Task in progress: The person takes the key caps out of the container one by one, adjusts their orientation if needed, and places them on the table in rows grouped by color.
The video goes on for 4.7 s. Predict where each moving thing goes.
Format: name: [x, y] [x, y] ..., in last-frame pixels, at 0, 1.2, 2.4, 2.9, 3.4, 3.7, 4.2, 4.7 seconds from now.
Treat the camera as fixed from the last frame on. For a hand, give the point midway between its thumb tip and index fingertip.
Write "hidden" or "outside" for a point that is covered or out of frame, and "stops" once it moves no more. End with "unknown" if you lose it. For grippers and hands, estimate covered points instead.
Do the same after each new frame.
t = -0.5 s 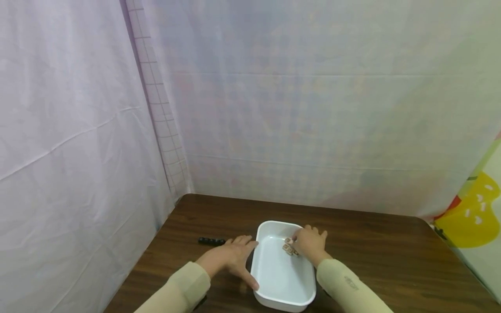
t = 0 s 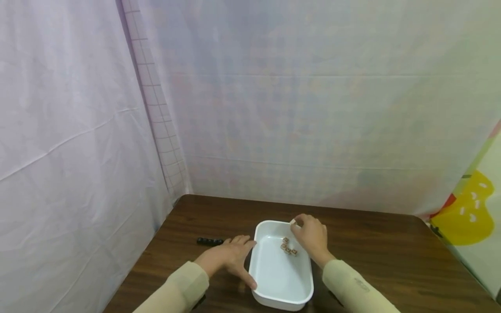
cream key cap: [293, 223] [333, 248] [332, 257] stops
right hand: [300, 221] [336, 244] [336, 254] [335, 245] [322, 231] [310, 230] [296, 229] [298, 243]

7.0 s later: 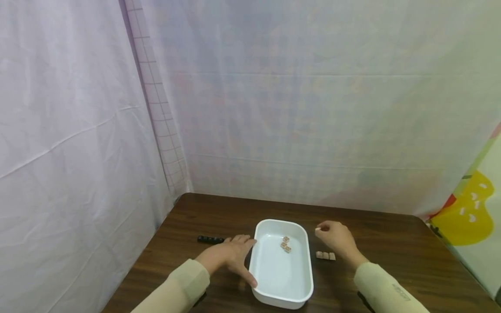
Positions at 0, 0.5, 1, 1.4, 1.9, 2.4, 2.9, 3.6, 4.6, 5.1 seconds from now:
cream key cap: [318, 230] [337, 244] [340, 256] stops
right hand: [323, 228] [341, 242] [346, 254] [344, 255] [342, 253] [341, 253] [336, 238] [306, 229] [294, 240] [297, 243]

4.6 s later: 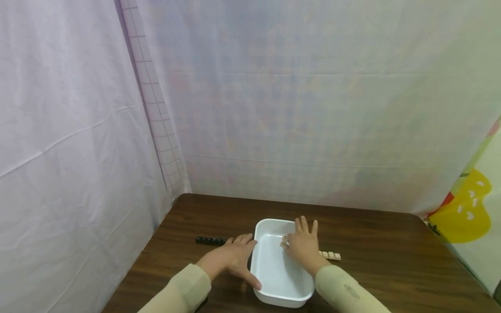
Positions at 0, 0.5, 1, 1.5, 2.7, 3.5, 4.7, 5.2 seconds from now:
cream key cap: [287, 247] [287, 247] [285, 244] [286, 232] [305, 225] [303, 222] [324, 227] [349, 250]
right hand: [293, 239] [296, 243] [293, 238] [292, 229] [310, 224] [307, 221] [327, 224] [351, 246]

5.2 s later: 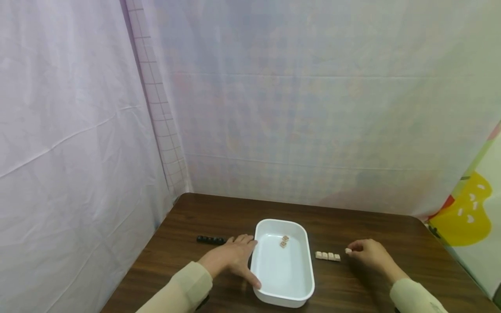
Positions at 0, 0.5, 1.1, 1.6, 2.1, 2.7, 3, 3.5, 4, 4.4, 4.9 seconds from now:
cream key cap: [283, 244] [283, 244] [283, 244] [283, 244] [283, 244] [283, 244] [283, 244] [283, 244] [285, 244] [284, 242] [287, 227]
right hand: [351, 247] [348, 254] [347, 256] [346, 255] [332, 238] [304, 231] [294, 235] [289, 240] [290, 242] [289, 241] [291, 226]

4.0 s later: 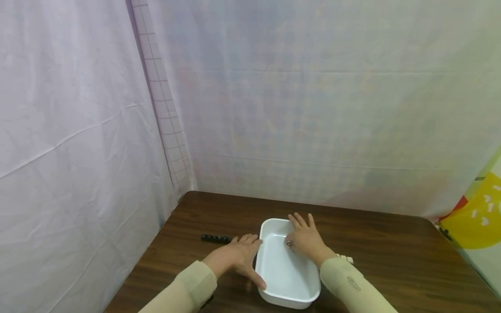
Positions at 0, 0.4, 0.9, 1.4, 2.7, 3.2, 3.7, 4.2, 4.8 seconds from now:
cream key cap: [290, 244] [289, 242] [292, 227] [318, 225] [359, 261] stops
right hand: [295, 242] [294, 241] [296, 226] [322, 222] [363, 258] [363, 259] [360, 258] [360, 255] [334, 231]

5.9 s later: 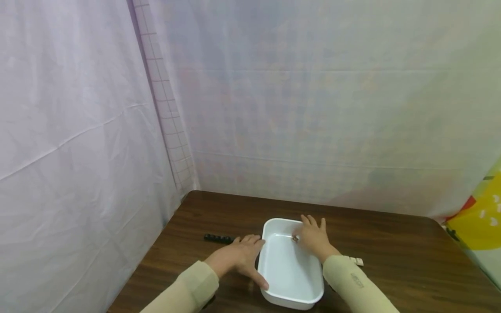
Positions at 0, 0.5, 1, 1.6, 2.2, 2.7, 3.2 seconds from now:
cream key cap: [295, 238] [297, 240] [301, 227] [322, 222] [355, 241] [372, 258] [368, 262]
right hand: [301, 236] [303, 241] [301, 227] [325, 220] [356, 236] [375, 255] [371, 260]

